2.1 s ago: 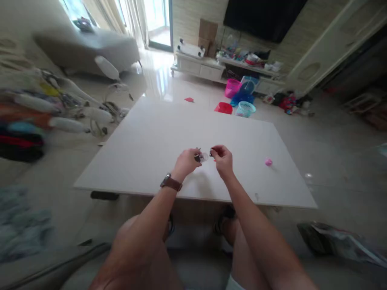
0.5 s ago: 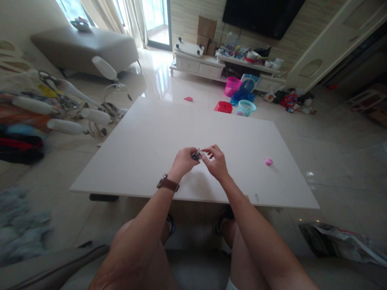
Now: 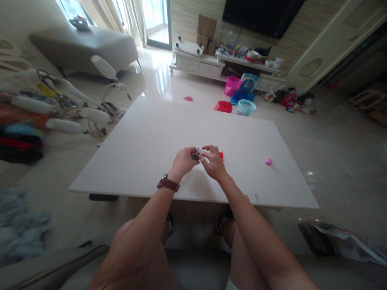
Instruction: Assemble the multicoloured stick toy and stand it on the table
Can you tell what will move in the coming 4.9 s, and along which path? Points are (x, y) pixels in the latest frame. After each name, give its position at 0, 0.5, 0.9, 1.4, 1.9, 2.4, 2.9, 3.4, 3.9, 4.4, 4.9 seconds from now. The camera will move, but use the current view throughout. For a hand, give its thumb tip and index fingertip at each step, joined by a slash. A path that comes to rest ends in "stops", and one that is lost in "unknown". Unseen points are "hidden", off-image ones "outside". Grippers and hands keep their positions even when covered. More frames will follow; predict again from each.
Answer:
small clear plastic jar: (196, 155) (197, 155) (197, 156) (198, 156) (187, 147) (184, 147) (184, 147) (184, 147) (195, 154) stops
few black rubber bands: hidden hidden hidden hidden (196, 149) (196, 149) (197, 152) (199, 154) (204, 149) (200, 149) hidden
left hand: (198, 161)/(199, 156) (198, 162)/(199, 156) (198, 160)/(201, 156) (198, 163)/(200, 156) (189, 154)/(187, 149) (187, 153)/(185, 147) (187, 153)/(185, 148) (187, 154)/(185, 148) (194, 161)/(196, 153) stops
right hand: (200, 155)/(197, 158) (204, 152)/(199, 155) (198, 158)/(195, 161) (206, 152)/(200, 156) (198, 163)/(196, 160) (193, 158)/(193, 153) (194, 156)/(191, 150) (200, 155)/(196, 155) (204, 148)/(210, 148) (199, 149)/(201, 149) (199, 151)/(196, 153)

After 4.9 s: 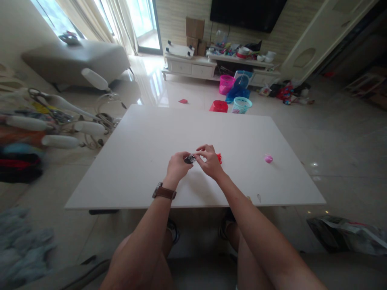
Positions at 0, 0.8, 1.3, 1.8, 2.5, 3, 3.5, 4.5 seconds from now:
bunch of red rubber bands: (219, 159) (219, 159) (219, 159) (215, 160) (215, 161) (215, 161) (213, 161) (199, 161)
right hand: (195, 155)/(192, 158) (197, 154)/(194, 155) (190, 161)/(188, 163) (215, 147)/(212, 149) (216, 161)/(214, 159) (214, 154)/(214, 154) (207, 155)/(210, 154) (195, 160)/(199, 162)

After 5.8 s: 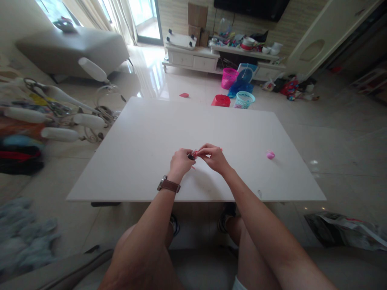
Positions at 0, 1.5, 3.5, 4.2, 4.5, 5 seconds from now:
bunch of red rubber bands: (195, 154) (195, 152) (219, 153) stops
right hand: (198, 154)/(196, 157) (199, 158)/(196, 153) (200, 159)/(198, 160) (202, 153)/(198, 156) (199, 155)/(199, 154) (205, 146)/(205, 146)

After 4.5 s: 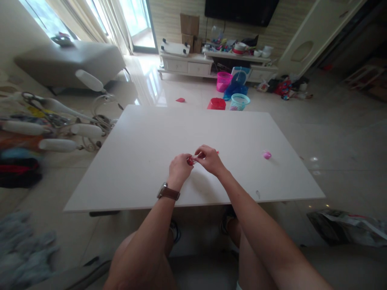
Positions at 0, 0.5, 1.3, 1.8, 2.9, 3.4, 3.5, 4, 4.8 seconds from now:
bunch of red rubber bands: (214, 156) (214, 156) (214, 156) hidden (210, 157) (204, 157) (203, 156) (196, 159) (194, 159)
right hand: (195, 158)/(195, 158) (200, 150)/(200, 150) (193, 160)/(192, 158) (200, 151)/(197, 151) (212, 163)/(211, 164) (203, 156)/(202, 156) (202, 156)/(202, 157) (198, 158)/(196, 159) (198, 158)/(193, 159)

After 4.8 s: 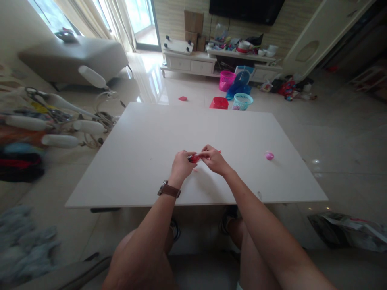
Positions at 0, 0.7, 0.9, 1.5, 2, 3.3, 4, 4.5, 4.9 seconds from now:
small clear plastic jar: (193, 158) (195, 157) (195, 156) (193, 154) (191, 151) (183, 149) (183, 148) (185, 149) (186, 149)
bunch of red rubber bands: (197, 158) (197, 157) (196, 156) (195, 154) (192, 151) (184, 148) (183, 147) (185, 148) (186, 148)
left hand: (195, 163)/(196, 154) (197, 162)/(198, 153) (197, 162)/(198, 152) (198, 160)/(198, 151) (195, 157)/(194, 150) (189, 153)/(186, 147) stops
right hand: (200, 157)/(195, 158) (199, 154)/(201, 152) (200, 153)/(200, 153) (202, 153)/(199, 152) (205, 151)/(202, 150) (198, 163)/(195, 162) (194, 164)/(191, 161) (208, 157)/(208, 154) (205, 158)/(203, 155)

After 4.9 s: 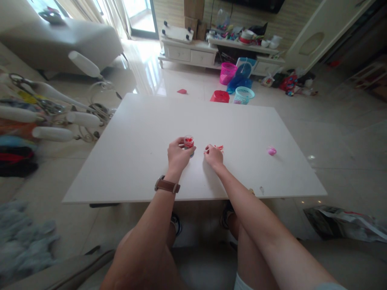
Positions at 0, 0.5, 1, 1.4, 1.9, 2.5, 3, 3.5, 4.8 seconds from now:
small clear plastic jar: (189, 143) (191, 142) (190, 143) (192, 143) (194, 144) (199, 149) stops
bunch of red rubber bands: (189, 142) (191, 141) (190, 142) (193, 142) (195, 143) (201, 149) stops
left hand: (195, 147)/(191, 141) (197, 147)/(193, 140) (196, 147)/(192, 141) (198, 148)/(195, 141) (200, 149)/(197, 142) (203, 155)/(204, 146) (202, 155)/(204, 147) (202, 155)/(205, 147) (203, 150)/(207, 145)
right hand: (207, 153)/(205, 150) (213, 155)/(210, 154) (213, 155)/(210, 152) (219, 159)/(218, 158) (220, 162)/(218, 162) (207, 144)/(209, 144) (204, 149)/(201, 151) (205, 150)/(200, 154) (205, 145)/(198, 151)

